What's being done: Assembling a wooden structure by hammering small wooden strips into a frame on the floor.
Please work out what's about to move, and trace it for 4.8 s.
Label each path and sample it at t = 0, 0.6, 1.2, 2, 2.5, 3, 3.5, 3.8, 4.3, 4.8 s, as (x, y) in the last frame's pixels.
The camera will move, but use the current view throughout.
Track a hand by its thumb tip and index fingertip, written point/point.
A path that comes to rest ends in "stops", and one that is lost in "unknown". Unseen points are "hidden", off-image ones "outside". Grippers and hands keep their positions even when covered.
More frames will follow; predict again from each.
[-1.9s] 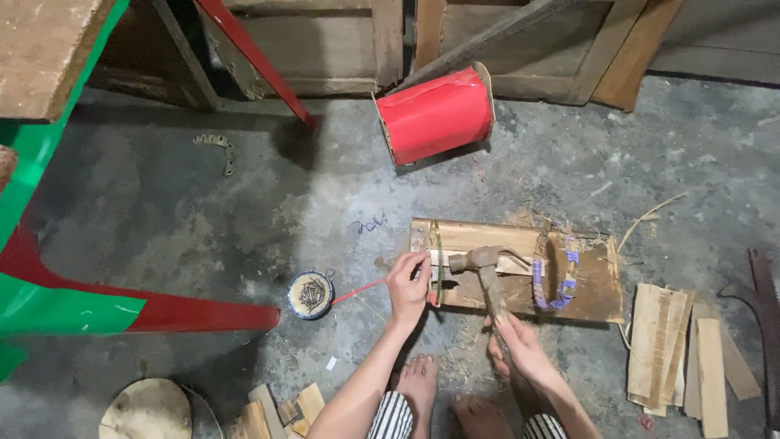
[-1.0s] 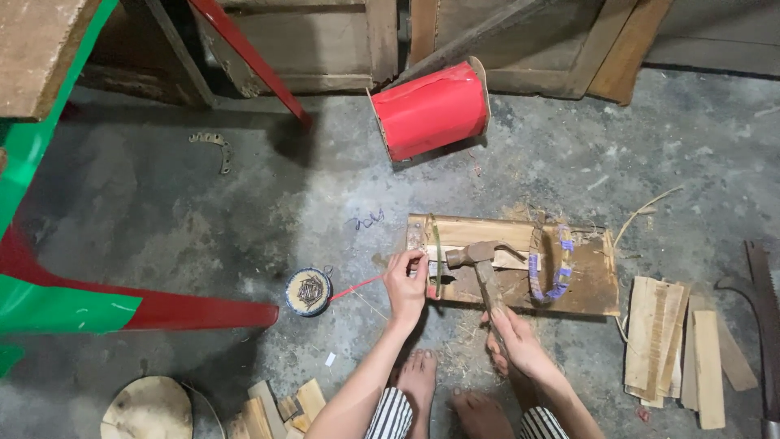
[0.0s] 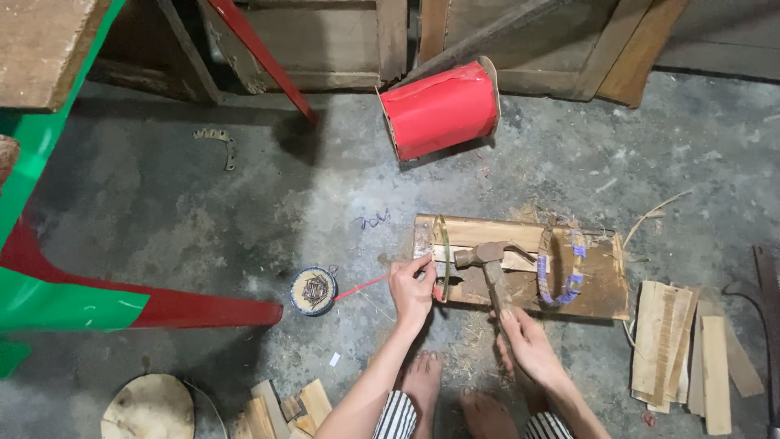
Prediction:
claw hammer with wooden handle: (496, 283) (474, 274) (485, 272) (475, 278) (488, 278) (486, 282) (490, 280) (470, 279) (455, 279) (459, 277)
left hand: (433, 267)/(430, 257) (432, 268)/(427, 254) (431, 267)/(426, 245) (433, 269)/(431, 256) (434, 267)/(432, 251) (430, 266)/(432, 268) (433, 270)/(438, 270) (433, 272)/(437, 273) (432, 270)/(433, 277) (434, 270)/(435, 270)
right hand: (505, 316)/(490, 317) (482, 304)/(473, 310) (493, 304)/(479, 301) (483, 307)/(472, 307) (497, 309)/(490, 312) (492, 311)/(489, 311) (496, 312)/(488, 315) (480, 310)/(471, 314) (468, 306)/(461, 315) (470, 308)/(461, 313)

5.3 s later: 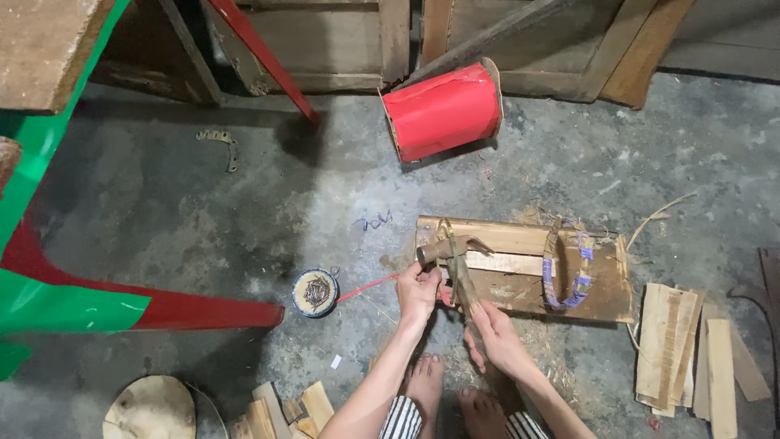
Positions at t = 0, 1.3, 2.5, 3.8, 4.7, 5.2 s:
left hand: (436, 273)/(437, 264) (436, 274)/(437, 282) (434, 273)/(436, 279) (436, 273)/(439, 266) (436, 272)/(432, 268) (435, 272)/(432, 257)

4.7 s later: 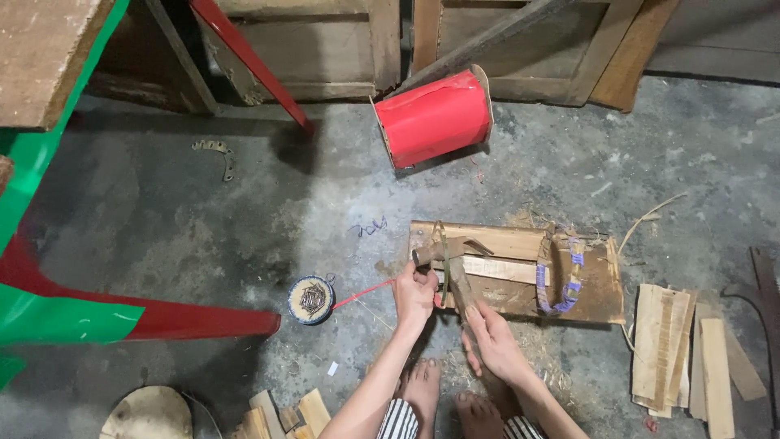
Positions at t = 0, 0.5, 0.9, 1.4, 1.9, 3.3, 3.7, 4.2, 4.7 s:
claw hammer with wooden handle: (461, 283) (473, 281) (484, 285) (486, 289) (487, 289) (491, 299) (497, 297) (494, 332) (497, 340)
right hand: (469, 312)/(459, 313) (481, 308)/(475, 319) (492, 317)/(485, 314) (492, 320)/(490, 326) (492, 322)/(490, 321) (498, 337)/(504, 332) (502, 340)/(508, 329) (506, 373)/(507, 377) (498, 371)/(504, 363)

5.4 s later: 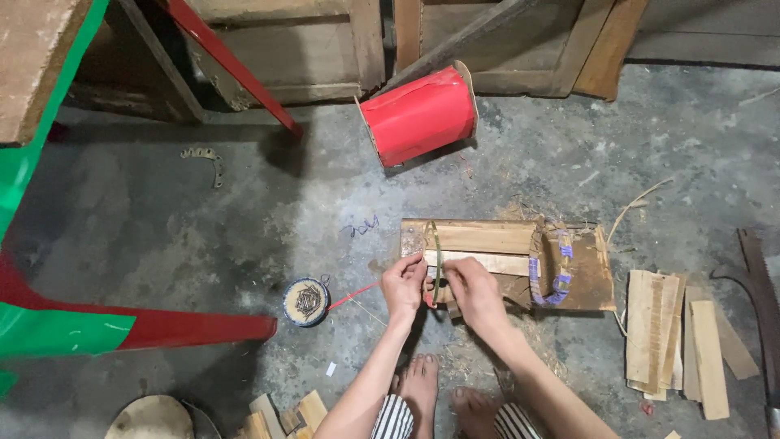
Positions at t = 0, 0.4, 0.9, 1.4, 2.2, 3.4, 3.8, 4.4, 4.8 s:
right hand: (448, 274)/(443, 267) (426, 260)/(421, 258) (428, 260)/(426, 258) (428, 260)/(427, 258) (430, 261)/(426, 256) (440, 260)/(428, 258) (480, 337)/(473, 326) (539, 261)/(537, 249) (535, 266)/(537, 252)

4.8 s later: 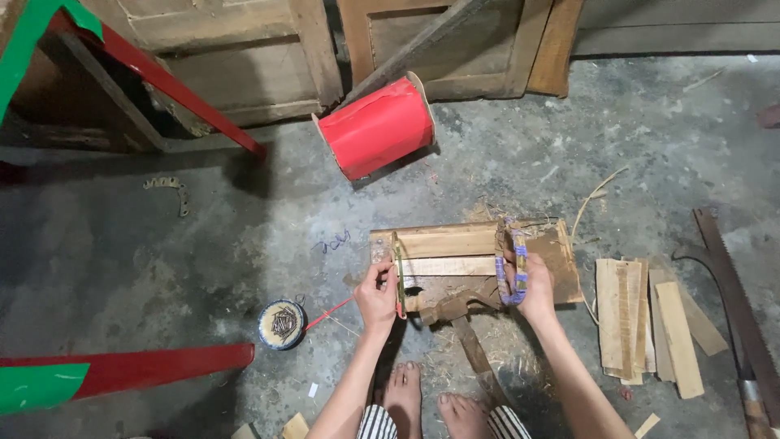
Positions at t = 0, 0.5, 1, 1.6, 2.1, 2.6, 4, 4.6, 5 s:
claw hammer with wooden handle: (468, 335) (468, 335) (468, 335) (468, 335) (468, 335) (468, 335) (454, 307) (422, 289) (420, 289)
right hand: (505, 268)/(506, 253) (504, 270)/(506, 256) (508, 268)/(509, 255) (505, 272)/(505, 259) (507, 271)/(509, 255) (508, 273)/(510, 255) (457, 356)/(466, 317) (427, 328)/(435, 291) (425, 328)/(433, 292)

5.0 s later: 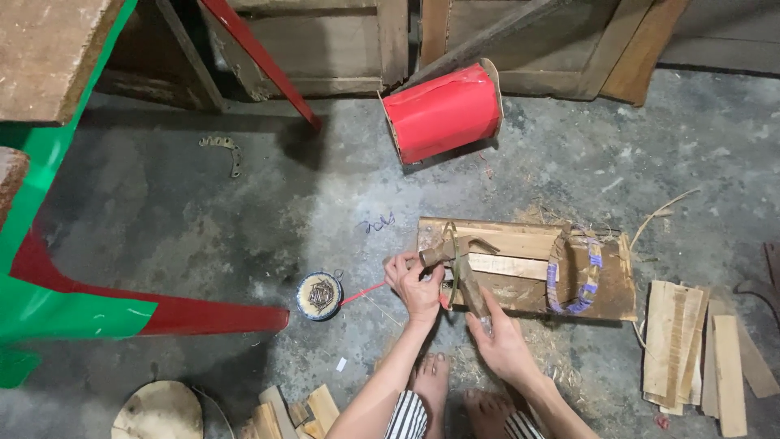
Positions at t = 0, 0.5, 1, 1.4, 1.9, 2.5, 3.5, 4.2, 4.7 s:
claw hammer with wooden handle: (469, 280) (492, 279) (496, 285) (493, 293) (493, 293) (494, 295) (488, 289) (479, 284) (479, 283)
right hand: (470, 320)/(480, 286) (489, 321)/(504, 292) (500, 332)/(514, 298) (500, 337)/(512, 295) (501, 338)/(512, 295) (501, 337)/(513, 297) (493, 336)/(503, 290) (489, 331)/(496, 288) (492, 326)/(498, 285)

